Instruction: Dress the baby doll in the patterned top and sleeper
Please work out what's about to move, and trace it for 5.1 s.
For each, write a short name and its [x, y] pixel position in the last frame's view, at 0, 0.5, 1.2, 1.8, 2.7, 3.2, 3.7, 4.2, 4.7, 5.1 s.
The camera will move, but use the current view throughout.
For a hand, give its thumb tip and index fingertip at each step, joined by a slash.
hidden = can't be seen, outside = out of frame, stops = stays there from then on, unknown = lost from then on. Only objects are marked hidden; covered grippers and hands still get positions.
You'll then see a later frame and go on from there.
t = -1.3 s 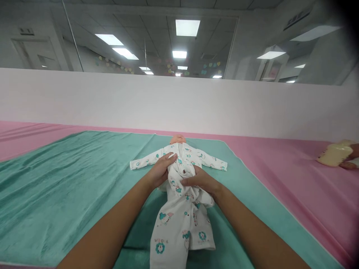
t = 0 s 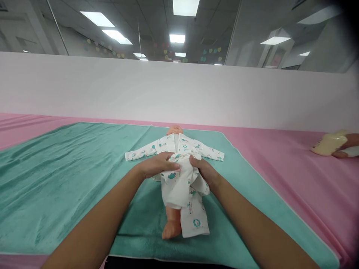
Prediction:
white patterned baby pants: [184, 187] [186, 187] [185, 183] [188, 186] [183, 202] [177, 220] [181, 223] [182, 215] [181, 198] [181, 198]
white patterned baby top: [176, 145] [176, 145] [176, 145] [176, 145] [176, 145] [176, 145] [176, 145] [176, 145] [176, 145] [178, 152]
left hand: [182, 166]/[183, 167] [180, 157]/[186, 162] [181, 153]/[187, 151] [188, 181]/[178, 146] [185, 212]/[187, 191] [165, 245]/[162, 230] [178, 232]/[176, 228] [167, 231]/[167, 232] [161, 205]/[162, 188] [175, 166]/[169, 157]
right hand: [190, 157]/[177, 157] [188, 162]/[178, 159] [193, 163]/[180, 163] [180, 167]/[182, 171] [179, 186]/[178, 182] [179, 221]/[180, 206] [176, 225]/[183, 208] [187, 224]/[182, 209] [180, 194]/[173, 184] [186, 164]/[186, 158]

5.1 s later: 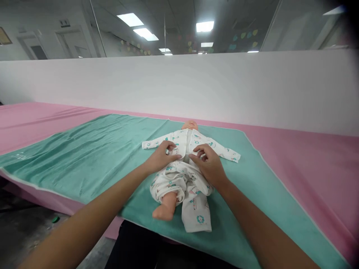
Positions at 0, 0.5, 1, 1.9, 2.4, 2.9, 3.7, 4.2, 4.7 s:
left hand: [182, 157]/[177, 148] [150, 141]/[151, 140] [165, 157]/[167, 160] [160, 150]/[161, 153] [173, 168]/[178, 166] [183, 170]/[183, 174] [181, 188]/[182, 186] [179, 161]/[175, 160] [182, 164]/[187, 169]
right hand: [191, 156]/[193, 151] [222, 148]/[225, 155] [204, 163]/[205, 164] [206, 165]/[211, 171] [205, 165]/[202, 169] [199, 188]/[200, 187] [202, 169]/[207, 172] [203, 168]/[211, 174] [200, 167]/[205, 170]

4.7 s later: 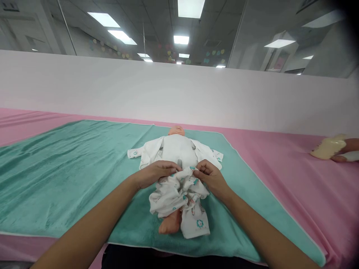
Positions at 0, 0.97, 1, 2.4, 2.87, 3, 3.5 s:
white patterned baby pants: [182, 194] [180, 187] [181, 187] [180, 179] stops
left hand: [178, 169]/[181, 174] [165, 162]/[161, 159] [165, 161]/[161, 159] [166, 141]/[164, 143] [165, 150]/[163, 152] [164, 152]/[164, 153] [166, 148]/[162, 153]
right hand: [194, 171]/[198, 173] [199, 173]/[202, 174] [199, 172]/[202, 173] [187, 141]/[190, 146] [192, 149]/[194, 154] [192, 153]/[193, 156] [190, 154]/[195, 155]

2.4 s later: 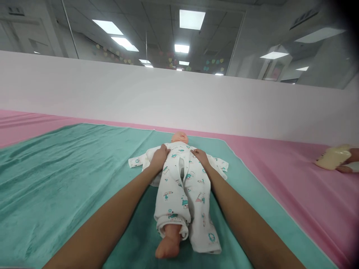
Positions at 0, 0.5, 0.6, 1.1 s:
left hand: [169, 148]/[167, 151] [169, 158]/[167, 160] [168, 161]/[167, 162] [170, 157]/[165, 162]
right hand: [191, 148]/[194, 154] [196, 157]/[198, 163] [197, 162]/[198, 165] [195, 164]/[200, 165]

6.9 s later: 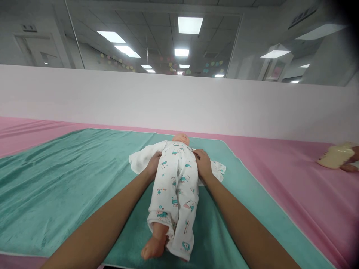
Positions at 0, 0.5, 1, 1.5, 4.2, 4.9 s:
right hand: [195, 154]/[191, 153] [193, 156]/[191, 156] [191, 155]/[192, 157] [191, 150]/[190, 153] [194, 182]/[190, 184] [216, 171]/[222, 172]

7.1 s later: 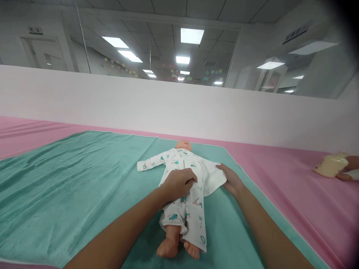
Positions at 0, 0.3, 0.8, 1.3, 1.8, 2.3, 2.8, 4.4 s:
white patterned baby top: [185, 163] [182, 162] [183, 162] [189, 162] [190, 162] [193, 164] stops
left hand: [191, 180]/[197, 183] [187, 178]/[192, 181] [175, 154]/[171, 152] [182, 149]/[186, 147] [179, 147]/[180, 145] [191, 150]/[186, 150] [185, 144]/[183, 144] [187, 151]/[187, 152]
right hand: [216, 164]/[216, 168] [189, 163]/[190, 165] [189, 179]/[183, 176] [188, 178]/[182, 177] [189, 178]/[183, 177] [189, 179]/[182, 173] [189, 178]/[180, 176] [182, 181]/[189, 188]

